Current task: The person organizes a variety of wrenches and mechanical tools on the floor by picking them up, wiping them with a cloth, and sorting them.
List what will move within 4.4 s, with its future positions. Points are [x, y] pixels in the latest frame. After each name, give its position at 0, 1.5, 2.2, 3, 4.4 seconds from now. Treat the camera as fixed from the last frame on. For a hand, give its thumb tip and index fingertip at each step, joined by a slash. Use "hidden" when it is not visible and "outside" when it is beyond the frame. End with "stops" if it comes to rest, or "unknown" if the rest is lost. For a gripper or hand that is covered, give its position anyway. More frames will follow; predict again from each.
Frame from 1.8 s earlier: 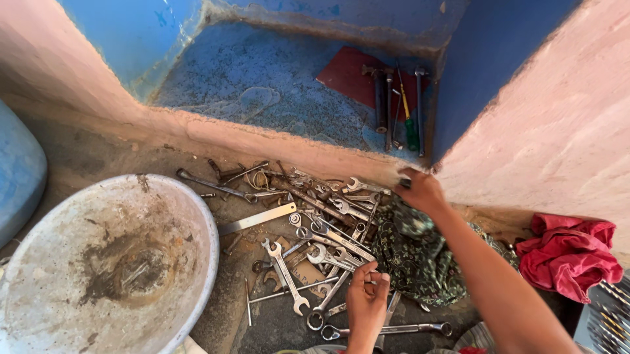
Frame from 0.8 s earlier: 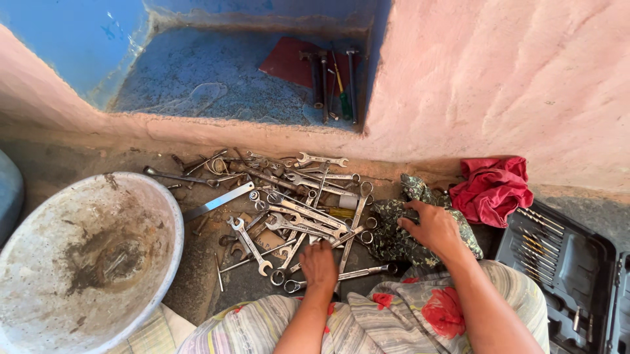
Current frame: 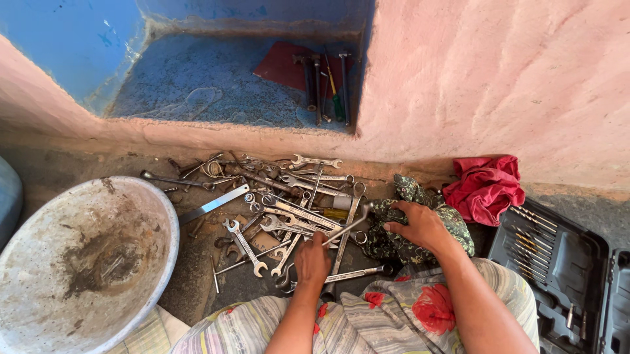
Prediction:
long double-ended ring spanner: [330, 241] [333, 241] [330, 240] [329, 239] [344, 241]
left hand: [323, 246]/[323, 241] [329, 246]/[331, 242] [327, 246]/[326, 244] [322, 247]/[322, 242] [335, 246]/[340, 240]
right hand: [386, 227]/[394, 205] [384, 228]/[392, 205] [384, 228]/[393, 206] [384, 230]/[392, 207] [385, 204]/[394, 178]

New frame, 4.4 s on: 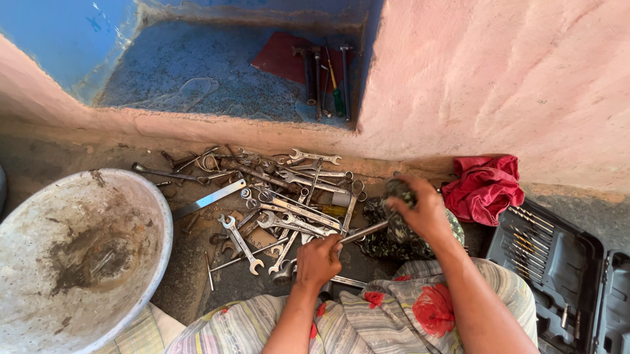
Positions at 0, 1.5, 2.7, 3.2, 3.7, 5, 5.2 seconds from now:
green camouflage-pattern cloth: [408, 224] [405, 225] [388, 237] [385, 237] [387, 232] [390, 235] [390, 238]
long double-ended ring spanner: [345, 240] [342, 250] [347, 238] [349, 236] [372, 221] [378, 216] [374, 216]
left hand: [335, 245]/[340, 239] [335, 250]/[343, 245] [341, 244]/[344, 239] [340, 245]/[345, 238] [341, 237]/[336, 230] [321, 227]/[336, 226] [319, 229]/[338, 230]
right hand: [388, 204]/[398, 178] [406, 233]/[388, 217] [353, 229]/[354, 217] [361, 221]/[365, 212] [385, 204]/[387, 200] [367, 217]/[369, 216] [345, 235]/[350, 231]

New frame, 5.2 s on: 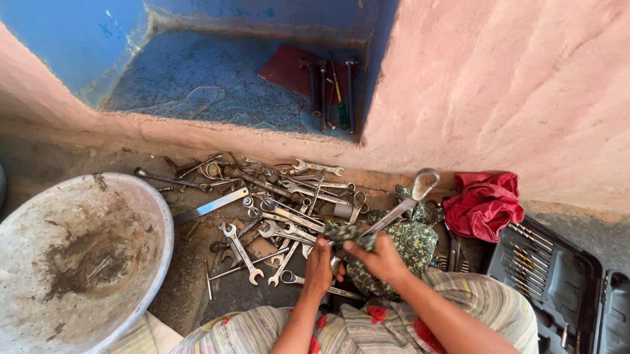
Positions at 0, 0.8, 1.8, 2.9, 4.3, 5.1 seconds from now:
green camouflage-pattern cloth: [391, 249] [400, 239] [400, 241] [402, 240] [399, 247] [395, 249]
long double-ended ring spanner: [376, 227] [328, 244] [308, 236] [309, 240] [293, 233] [291, 233]
left hand: [321, 238]/[339, 239] [321, 251]/[333, 217] [317, 238]/[322, 236] [323, 240]/[326, 238] [291, 231]/[299, 230] [294, 230]/[301, 230]
right hand: [347, 245]/[351, 241] [362, 254]/[357, 239] [353, 270]/[366, 251] [357, 254]/[363, 241] [360, 243]/[364, 227] [380, 244]/[361, 221]

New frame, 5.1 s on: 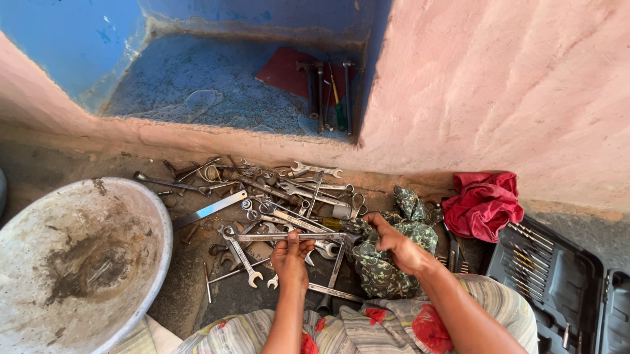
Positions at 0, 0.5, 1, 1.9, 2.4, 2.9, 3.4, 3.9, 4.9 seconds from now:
green camouflage-pattern cloth: [394, 252] [394, 250] [390, 238] [398, 237] [396, 238] [395, 240] [398, 248] stops
long double-ended ring spanner: [290, 236] [292, 237] [313, 243] [344, 226] [351, 244] [359, 251] [345, 247] [344, 253] [350, 251]
left hand: [293, 233]/[300, 233] [296, 234]/[303, 234] [319, 240]/[324, 235] [339, 244]/[323, 233] [352, 252]/[341, 259] [357, 260]/[353, 277] [342, 254]/[332, 260] [341, 259]/[331, 264] [348, 259]/[343, 264]
right hand: [379, 247]/[360, 224] [365, 251]/[359, 228] [382, 219]/[386, 203] [404, 211]/[412, 202] [405, 215]/[410, 205] [403, 226]/[395, 199] [390, 220]/[394, 205] [379, 228]/[389, 218] [393, 211]/[390, 205]

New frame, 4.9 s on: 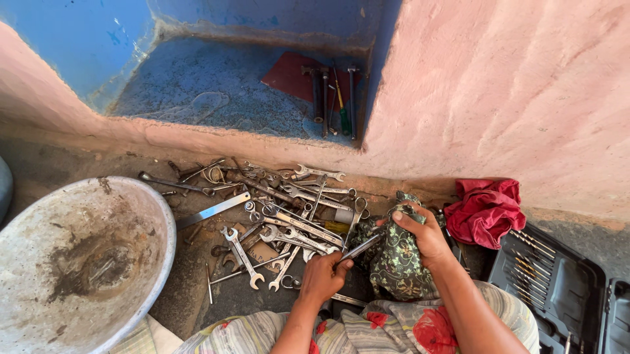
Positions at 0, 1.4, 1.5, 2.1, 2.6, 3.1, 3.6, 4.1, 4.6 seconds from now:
right hand: [396, 214]/[394, 208] [397, 217]/[397, 212] [396, 216]/[397, 212] [389, 221]/[401, 214] [385, 228]/[399, 218] [394, 221]/[393, 217] [393, 214]/[395, 211] [387, 224]/[398, 216] [394, 216]/[394, 211]

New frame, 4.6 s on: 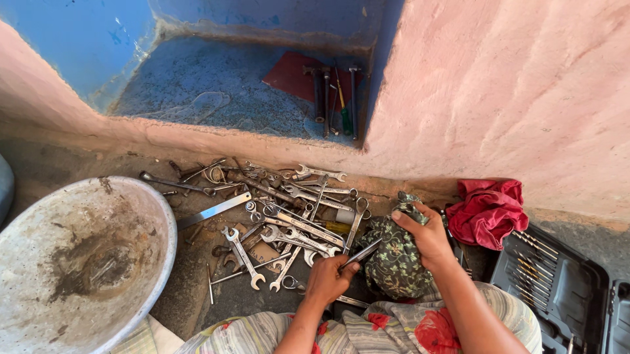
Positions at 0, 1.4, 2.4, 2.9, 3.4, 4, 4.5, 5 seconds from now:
green camouflage-pattern cloth: [397, 253] [396, 256] [396, 252] [396, 251] [392, 252] [390, 254] [387, 255] [383, 253]
long double-ended ring spanner: [353, 260] [352, 257] [353, 257] [346, 250] [312, 222] [309, 225] [307, 225] [347, 167]
left hand: [359, 264]/[351, 270] [353, 262]/[347, 268] [355, 263]/[348, 269] [348, 255]/[339, 260] [315, 234]/[325, 246] [314, 235]/[326, 237] [311, 233]/[321, 222] [315, 231]/[323, 228]
right hand: [395, 216]/[395, 211] [387, 219]/[393, 215] [388, 215]/[391, 215] [402, 205]/[405, 200] [393, 235]/[374, 231] [329, 298]/[336, 275] [323, 296]/[326, 287] [343, 221]/[350, 217]

